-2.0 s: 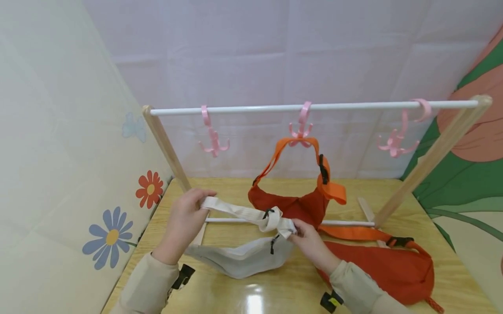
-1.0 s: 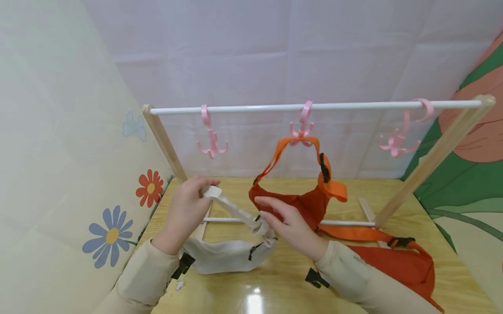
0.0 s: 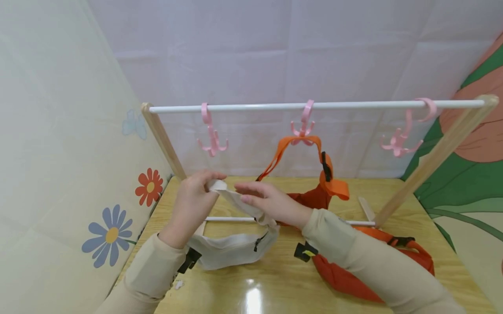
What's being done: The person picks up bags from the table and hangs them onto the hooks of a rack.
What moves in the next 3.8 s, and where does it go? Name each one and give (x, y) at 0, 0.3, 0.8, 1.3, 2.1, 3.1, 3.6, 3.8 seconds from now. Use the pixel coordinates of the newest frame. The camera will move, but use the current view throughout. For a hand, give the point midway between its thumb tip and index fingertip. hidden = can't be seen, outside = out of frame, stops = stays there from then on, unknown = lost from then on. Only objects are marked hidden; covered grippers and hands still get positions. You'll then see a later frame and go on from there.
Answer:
white waist bag: (233, 250) (237, 249) (233, 249) (234, 251) (239, 248) (237, 242) (233, 234) (231, 232)
left hand: (222, 184) (222, 183) (220, 180) (224, 181) (218, 188) (210, 178) (205, 168) (203, 165)
right hand: (238, 194) (239, 191) (229, 194) (231, 189) (239, 184) (243, 172) (240, 161) (240, 159)

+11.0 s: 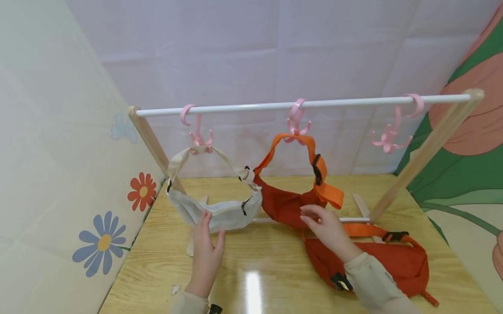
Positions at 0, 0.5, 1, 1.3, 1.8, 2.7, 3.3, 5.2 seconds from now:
left hand: (217, 224) (223, 226) (227, 231) (228, 231) (231, 233) (235, 238) (238, 239) (242, 244)
right hand: (304, 215) (313, 216) (324, 222) (331, 224) (350, 223) (371, 224) (385, 226) unknown

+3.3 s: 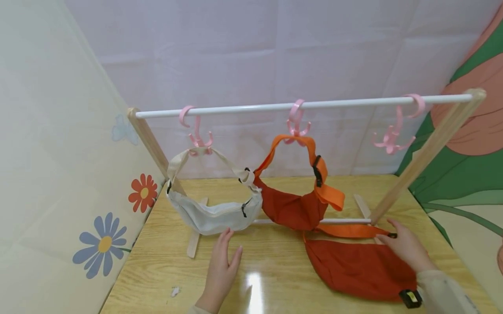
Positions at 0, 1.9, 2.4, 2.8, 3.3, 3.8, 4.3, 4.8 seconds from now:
left hand: (238, 241) (242, 246) (244, 248) (247, 248) (249, 249) (249, 249) (253, 250) (262, 252)

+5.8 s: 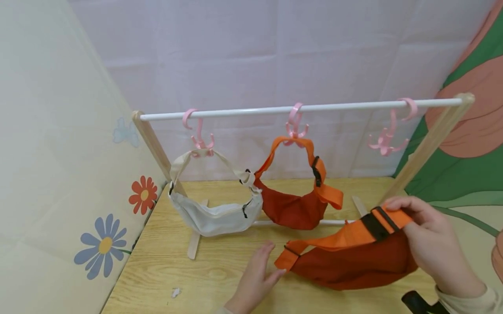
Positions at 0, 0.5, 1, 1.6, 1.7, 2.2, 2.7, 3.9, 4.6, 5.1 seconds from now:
red waist bag with orange strap: (354, 262) (350, 261) (345, 265) (341, 265) (342, 264) (334, 265) (330, 265) (313, 259) (303, 260) (297, 259)
left hand: (282, 260) (286, 259) (286, 260) (282, 259) (281, 258) (273, 247) (272, 239) (272, 224) (277, 219) (284, 218)
right hand: (394, 212) (391, 214) (390, 216) (397, 211) (400, 210) (402, 219) (398, 226) (370, 244) (357, 248) (337, 246)

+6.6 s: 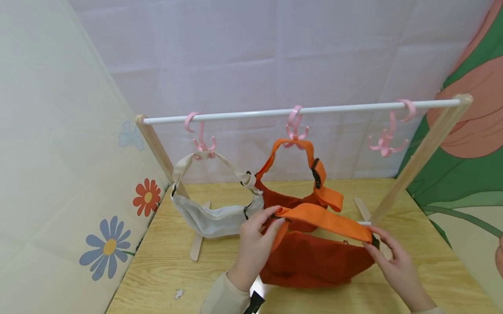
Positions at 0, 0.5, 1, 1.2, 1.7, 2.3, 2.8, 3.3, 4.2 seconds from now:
red waist bag with orange strap: (314, 260) (329, 259) (335, 255) (338, 253) (342, 248) (348, 244) (352, 240) (355, 235) (361, 224)
left hand: (287, 216) (297, 222) (301, 223) (303, 222) (307, 218) (313, 214) (319, 211) (322, 208) (328, 197)
right hand: (370, 237) (397, 220) (406, 204) (409, 198) (415, 191) (418, 182) (422, 174) (426, 166) (434, 144)

